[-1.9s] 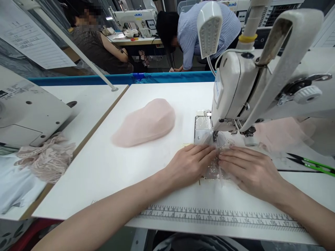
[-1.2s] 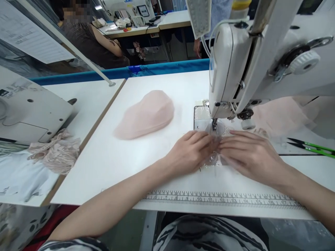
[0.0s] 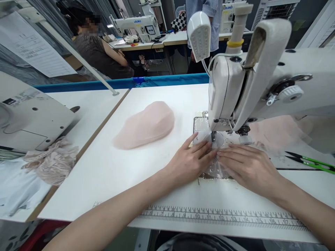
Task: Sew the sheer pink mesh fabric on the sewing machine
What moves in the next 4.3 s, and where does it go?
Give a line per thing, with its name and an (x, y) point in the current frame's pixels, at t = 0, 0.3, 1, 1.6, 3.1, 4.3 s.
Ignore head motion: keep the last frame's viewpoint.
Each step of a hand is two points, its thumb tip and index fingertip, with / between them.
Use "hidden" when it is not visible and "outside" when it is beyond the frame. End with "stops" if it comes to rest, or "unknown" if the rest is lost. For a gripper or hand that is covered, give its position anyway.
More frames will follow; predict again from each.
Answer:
sheer pink mesh piece: (216, 153) (215, 153) (215, 149) (214, 144) (212, 140) (211, 134)
left hand: (210, 161)/(217, 151) (209, 162)/(216, 155) (209, 160)/(215, 152) (212, 152)/(217, 148) (213, 165)/(215, 153) (211, 149)/(212, 138)
right hand: (227, 160)/(218, 161) (226, 161)/(219, 162) (226, 159)/(220, 161) (225, 158)/(219, 156) (228, 158)/(217, 154) (230, 146)/(218, 139)

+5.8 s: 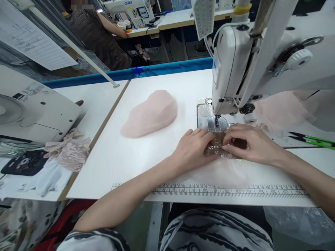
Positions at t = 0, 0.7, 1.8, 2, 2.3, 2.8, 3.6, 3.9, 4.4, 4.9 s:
sheer pink mesh piece: (222, 166) (215, 163) (218, 149) (218, 148) (216, 148) (217, 149) (217, 149) (215, 149) (214, 150) (217, 154)
left hand: (218, 153)/(211, 147) (222, 151)/(215, 142) (206, 139)/(215, 139) (204, 139)/(214, 138) (199, 136)/(206, 141) (222, 144)/(208, 150) (218, 141)/(205, 152) (218, 141)/(204, 153) (223, 146)/(206, 153) (220, 148)/(228, 143)
right hand: (224, 146)/(226, 147) (224, 142)/(222, 144) (234, 132)/(239, 140) (233, 133)/(229, 137) (227, 139)/(220, 140) (224, 140)/(223, 139) (225, 144)/(221, 143) (224, 144)/(221, 142) (224, 143)/(220, 145) (234, 159)/(224, 161)

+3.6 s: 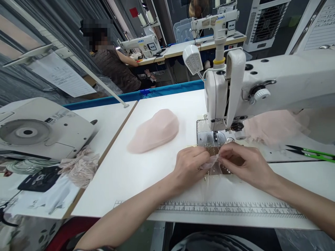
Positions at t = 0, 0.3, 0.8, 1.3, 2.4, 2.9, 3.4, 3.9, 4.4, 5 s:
sheer pink mesh piece: (214, 165) (212, 164) (212, 165) (214, 169) (214, 170) (216, 162) (218, 160) (218, 161) (219, 160) (218, 156)
left hand: (214, 157)/(203, 168) (214, 157)/(203, 168) (219, 161)/(204, 168) (217, 163)/(223, 158) (214, 161)/(219, 156) (216, 156)/(219, 147) (216, 153)/(218, 143) (216, 155)/(218, 144) (217, 154)/(219, 143) (216, 155)/(217, 152)
right hand: (221, 160)/(218, 158) (221, 160)/(218, 158) (221, 158)/(217, 161) (231, 174)/(221, 176) (221, 148)/(221, 151) (229, 152)/(220, 147) (228, 149)/(220, 142) (228, 149)/(222, 144) stops

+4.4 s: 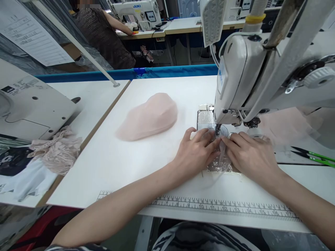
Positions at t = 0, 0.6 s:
left hand: (219, 150)/(222, 139) (218, 152)/(219, 147)

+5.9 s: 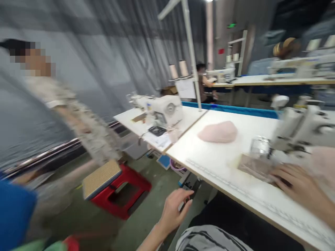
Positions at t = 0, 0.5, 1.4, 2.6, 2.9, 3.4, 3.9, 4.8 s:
sheer pink mesh piece: (258, 166) (264, 164) (267, 166) (271, 171) (273, 169) (271, 173) (270, 173) (275, 175)
green and black thread snips: hidden outside outside (315, 178) (266, 150) (269, 152) stops
left hand: (189, 202)/(193, 197) (263, 156)/(263, 155) (268, 163)/(270, 159) (269, 167)/(267, 161) (266, 164)/(266, 162) (260, 163)/(263, 167) (261, 163)/(263, 165) (266, 170)/(269, 168)

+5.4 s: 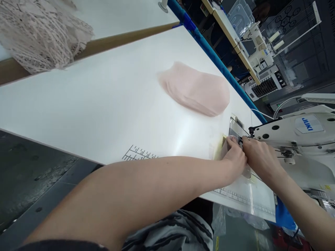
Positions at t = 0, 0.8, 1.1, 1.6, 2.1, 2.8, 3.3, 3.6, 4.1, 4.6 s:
sheer pink mesh piece: (245, 169) (241, 167) (243, 170) (251, 163) (240, 154) (237, 154) (236, 155) (235, 154) (240, 153) (240, 153)
green and black thread snips: (243, 142) (244, 136) (247, 136) (267, 174) (256, 159) (245, 152) (243, 148) (241, 147) (258, 168) (277, 181)
left hand: (234, 167)/(240, 155) (236, 167)/(239, 156) (235, 168)/(240, 157) (239, 152)/(237, 152) (241, 137)/(239, 138) (239, 137)/(238, 139) (242, 142)/(241, 144) (241, 143)/(241, 144) (273, 206)/(274, 210) (247, 191)/(247, 176)
right hand: (249, 148)/(246, 148) (245, 145)/(245, 141) (249, 143)/(250, 130) (263, 175)/(264, 163) (257, 165)/(252, 152) (248, 155)/(245, 145) (245, 152)/(242, 143) (245, 152)/(240, 144) (263, 171)/(256, 162) (272, 183)/(270, 176)

